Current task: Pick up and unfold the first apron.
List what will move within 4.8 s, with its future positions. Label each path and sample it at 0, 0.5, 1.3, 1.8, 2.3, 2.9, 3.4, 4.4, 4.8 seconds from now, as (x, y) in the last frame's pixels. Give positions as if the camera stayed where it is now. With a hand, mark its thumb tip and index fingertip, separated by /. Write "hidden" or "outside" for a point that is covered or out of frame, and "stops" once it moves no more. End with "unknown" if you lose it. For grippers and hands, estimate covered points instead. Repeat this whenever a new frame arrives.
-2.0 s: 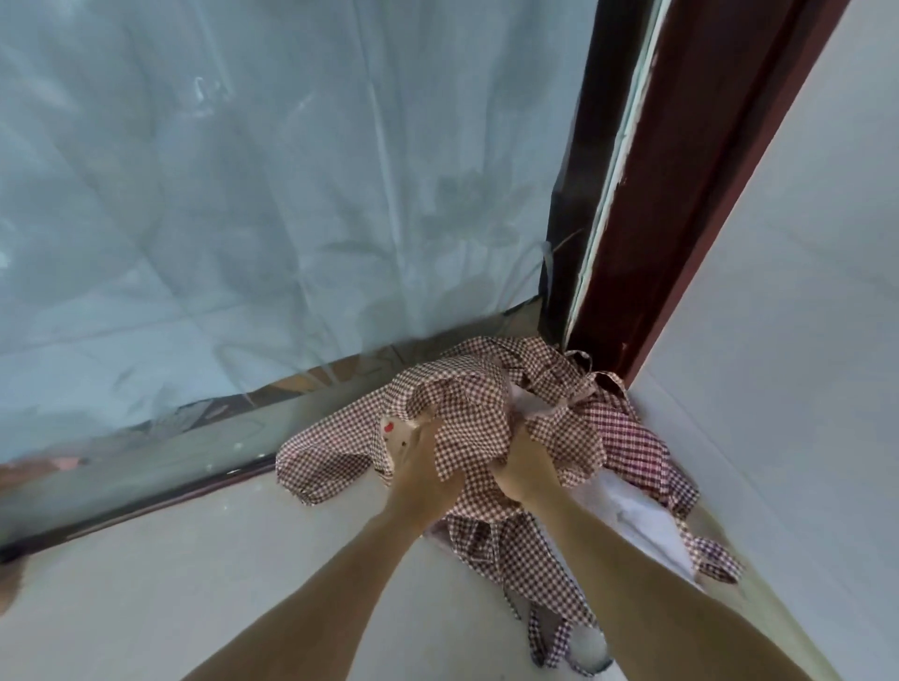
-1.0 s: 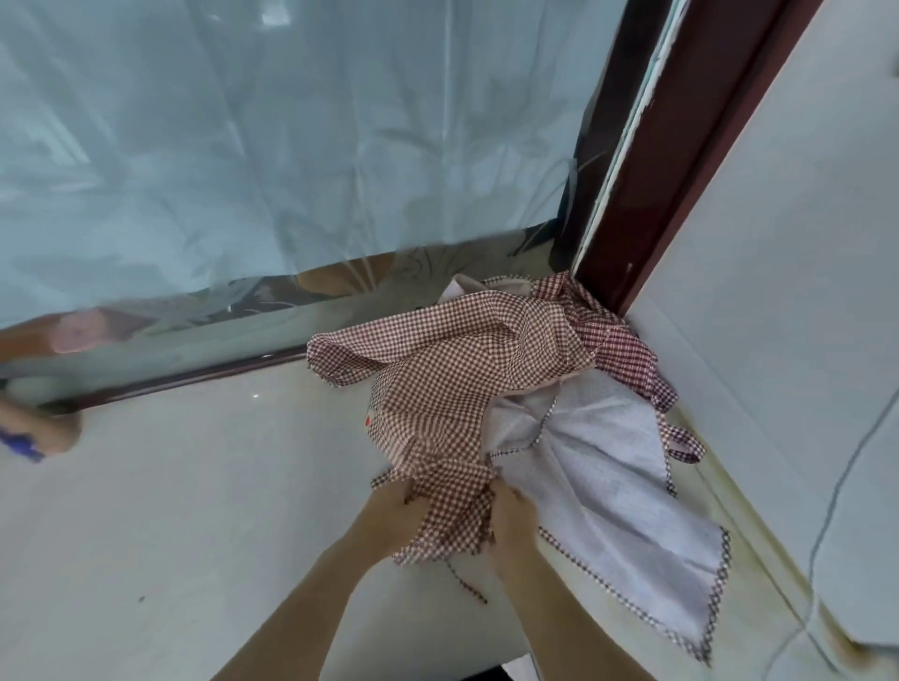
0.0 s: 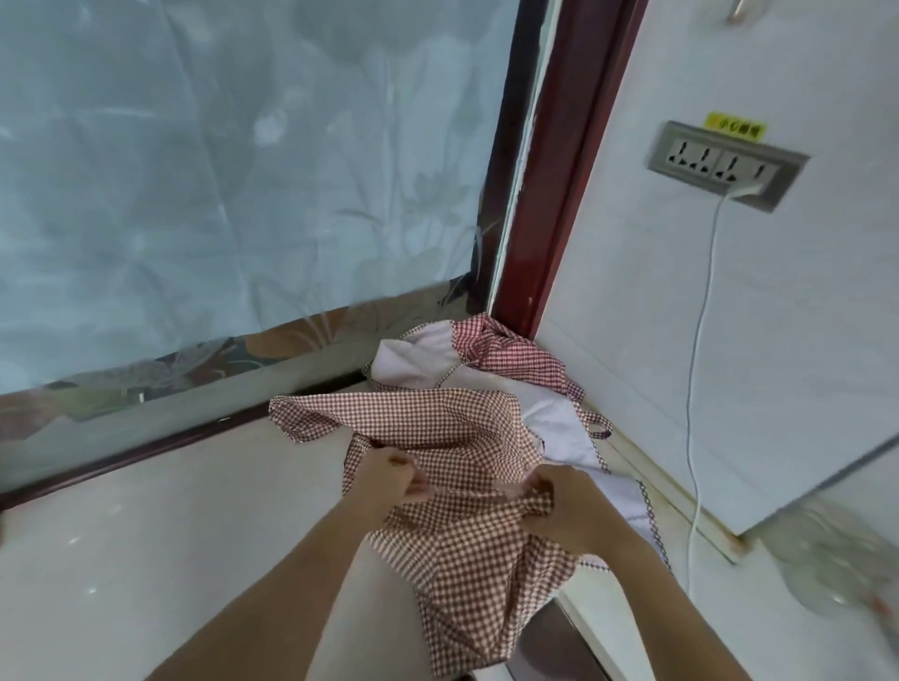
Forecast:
brown and white gingham sleeved apron: (464, 484) (460, 489) (498, 485) (498, 491) (519, 477) (486, 434) (476, 398) (398, 310) (408, 289)
left hand: (410, 474)/(419, 471) (377, 474)/(373, 500) (515, 425)/(499, 461) (549, 525)/(561, 473) (524, 483)/(519, 499) (462, 277)/(423, 274) (457, 165)/(426, 178) (412, 121)/outside (410, 101)/(425, 2)
right hand: (521, 519)/(519, 494) (576, 524)/(577, 526) (581, 485)/(601, 503) (576, 512)/(571, 499) (626, 505)/(642, 456) (585, 455)/(600, 436) (472, 295)/(480, 290) (388, 87)/(417, 18) (474, 15)/(460, 9)

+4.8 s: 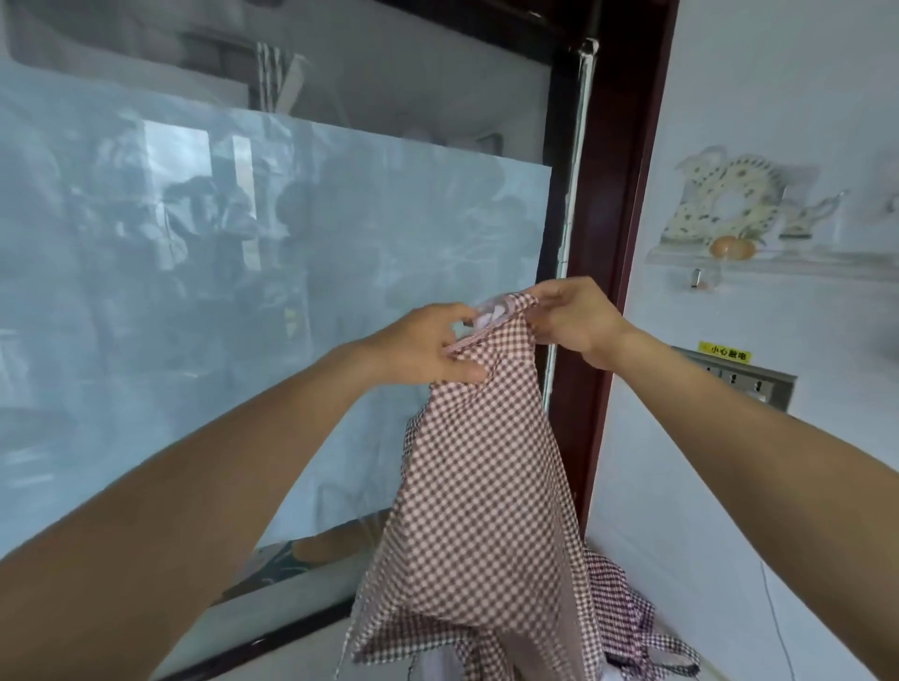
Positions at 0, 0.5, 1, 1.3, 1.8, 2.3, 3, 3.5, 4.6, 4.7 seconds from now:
brown and white gingham sleeved apron: (485, 506) (528, 498) (513, 507) (511, 522) (511, 530) (485, 513) (497, 492) (506, 473) (498, 500) (504, 499)
left hand: (489, 375)/(494, 317) (480, 384)/(469, 327) (457, 368)/(455, 384) (498, 422)/(474, 427) (457, 439)/(459, 419) (428, 372)/(424, 396) (399, 376)/(402, 387) (385, 381)/(364, 390) (415, 401)/(426, 365) (423, 392)/(435, 387)
right hand: (523, 317)/(513, 314) (534, 299)/(506, 297) (540, 294)/(558, 308) (538, 312)/(554, 311) (545, 380)/(544, 373) (495, 355)/(490, 360) (535, 335)/(533, 340) (532, 316)/(534, 325) (515, 323)/(531, 325) (521, 324)/(533, 324)

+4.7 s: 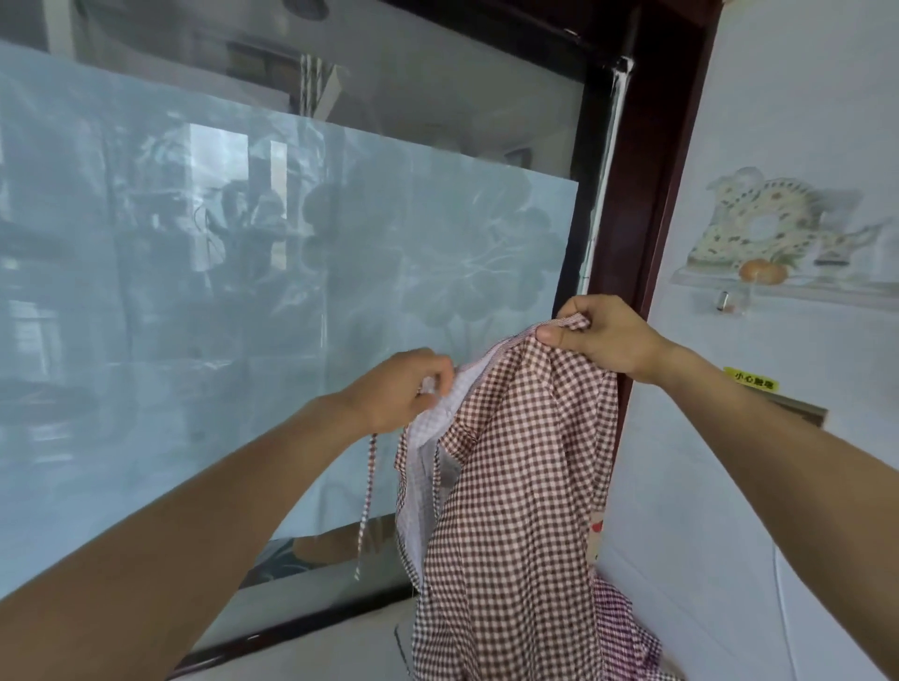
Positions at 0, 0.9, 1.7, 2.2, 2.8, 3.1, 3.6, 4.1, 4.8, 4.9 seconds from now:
brown and white gingham sleeved apron: (508, 513) (538, 555) (519, 511) (494, 501) (491, 508) (492, 508) (500, 529) (521, 532) (441, 435) (424, 437)
left hand: (434, 397)/(446, 392) (542, 451)/(556, 424) (454, 380)/(437, 391) (420, 365)/(382, 359) (399, 368)/(375, 358) (401, 367)/(388, 369) (413, 412)/(384, 396) (447, 406)/(434, 405) (328, 157)/(347, 156) (360, 175)/(382, 172)
right hand: (537, 334)/(550, 336) (573, 403)/(565, 389) (584, 354)/(582, 354) (557, 361)/(553, 357) (567, 357)/(557, 358) (571, 355)/(575, 345) (595, 404)/(576, 376) (616, 393)/(609, 386) (536, 311)/(538, 314) (551, 300)/(545, 295)

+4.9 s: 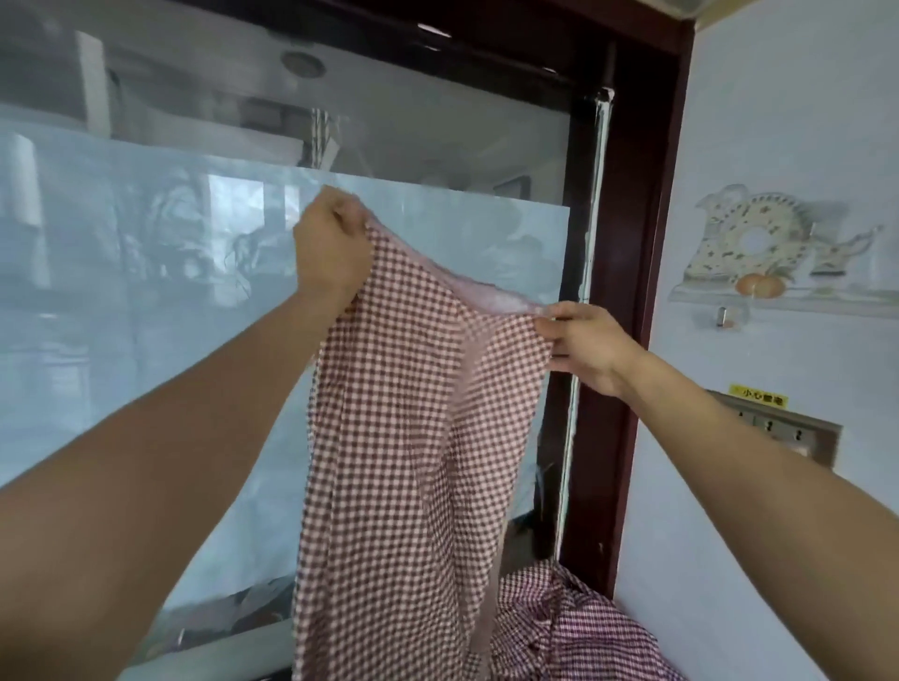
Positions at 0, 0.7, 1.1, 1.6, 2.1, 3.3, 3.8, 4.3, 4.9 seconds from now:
brown and white gingham sleeved apron: (410, 470) (509, 595) outside outside outside outside outside outside outside
left hand: (337, 221)/(358, 217) (460, 432)/(445, 436) (410, 459)/(396, 453) (534, 625)/(517, 621) (539, 656)/(522, 679) outside (367, 608)/(371, 635) (375, 676)/outside outside
right hand: (532, 328)/(526, 323) (499, 456)/(504, 456) (537, 513)/(529, 511) (581, 516)/(574, 518) (610, 508)/(599, 505) (651, 523)/(641, 518) (639, 541)/(632, 537) (652, 597)/(675, 611) outside

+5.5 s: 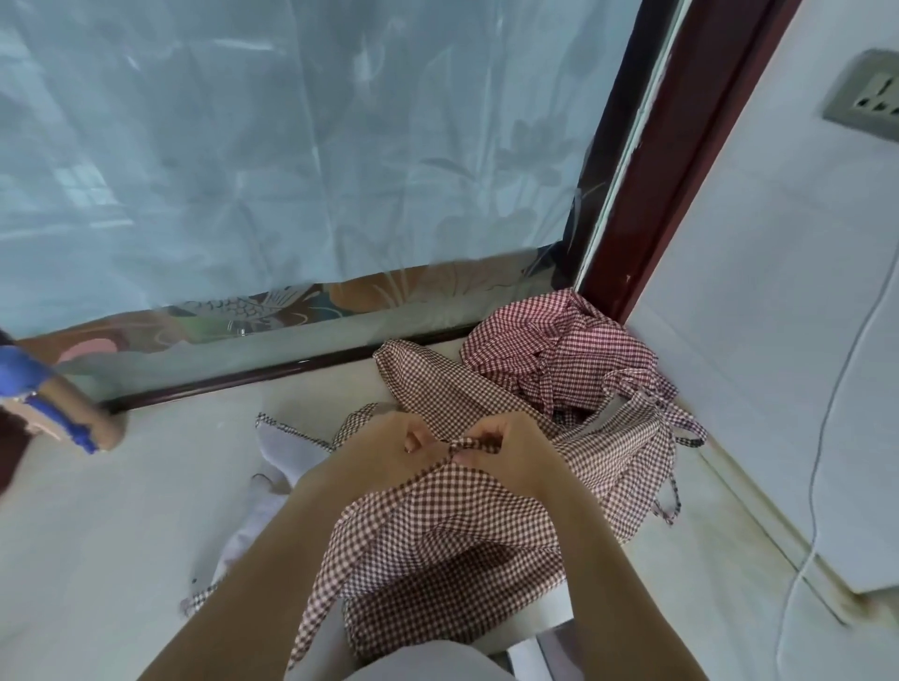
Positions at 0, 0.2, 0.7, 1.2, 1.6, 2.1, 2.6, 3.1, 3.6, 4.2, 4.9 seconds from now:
brown and white gingham sleeved apron: (464, 513) (462, 515) (470, 515) (468, 512) (464, 506) (453, 499) (488, 445) (500, 468) (508, 463) (515, 456) (491, 448)
left hand: (446, 444)/(434, 451) (441, 446)/(436, 445) (384, 329)/(407, 327) (455, 458)/(451, 444) (445, 430)/(454, 425) (348, 447)/(348, 440) (270, 352)/(268, 370) (362, 430)/(381, 441) (542, 480)/(519, 485) (510, 473)/(496, 475) (277, 344)/(251, 350)
right hand: (456, 457)/(459, 455) (454, 464)/(458, 459) (459, 475)/(461, 468) (465, 445)/(472, 444) (458, 423)/(467, 423) (513, 383)/(521, 389) (589, 300)/(592, 306) (579, 305)/(585, 310) (564, 319)/(571, 328) (589, 315)/(595, 320) (601, 288)/(604, 295)

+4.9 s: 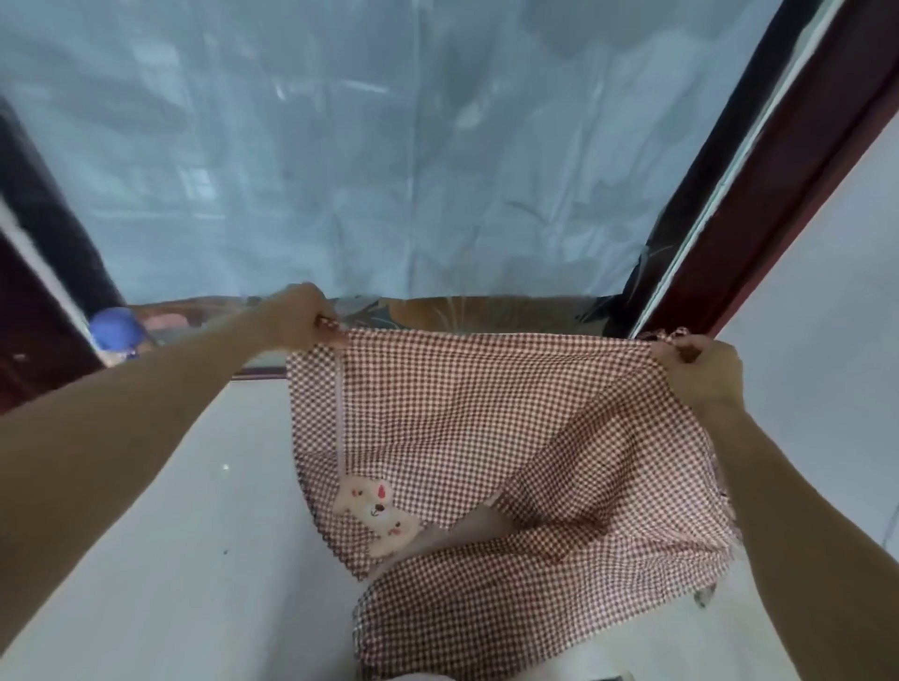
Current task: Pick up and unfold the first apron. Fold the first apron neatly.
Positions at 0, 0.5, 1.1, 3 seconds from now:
brown and white gingham sleeved apron: (527, 477) (500, 408) (470, 452) (405, 450)
left hand: (347, 341)/(325, 343) (271, 225)/(281, 231) (218, 293)/(230, 310) (257, 440)/(237, 441)
right hand: (660, 343)/(661, 350) (653, 294)/(651, 301) (607, 366)/(616, 366) (405, 405)/(413, 390)

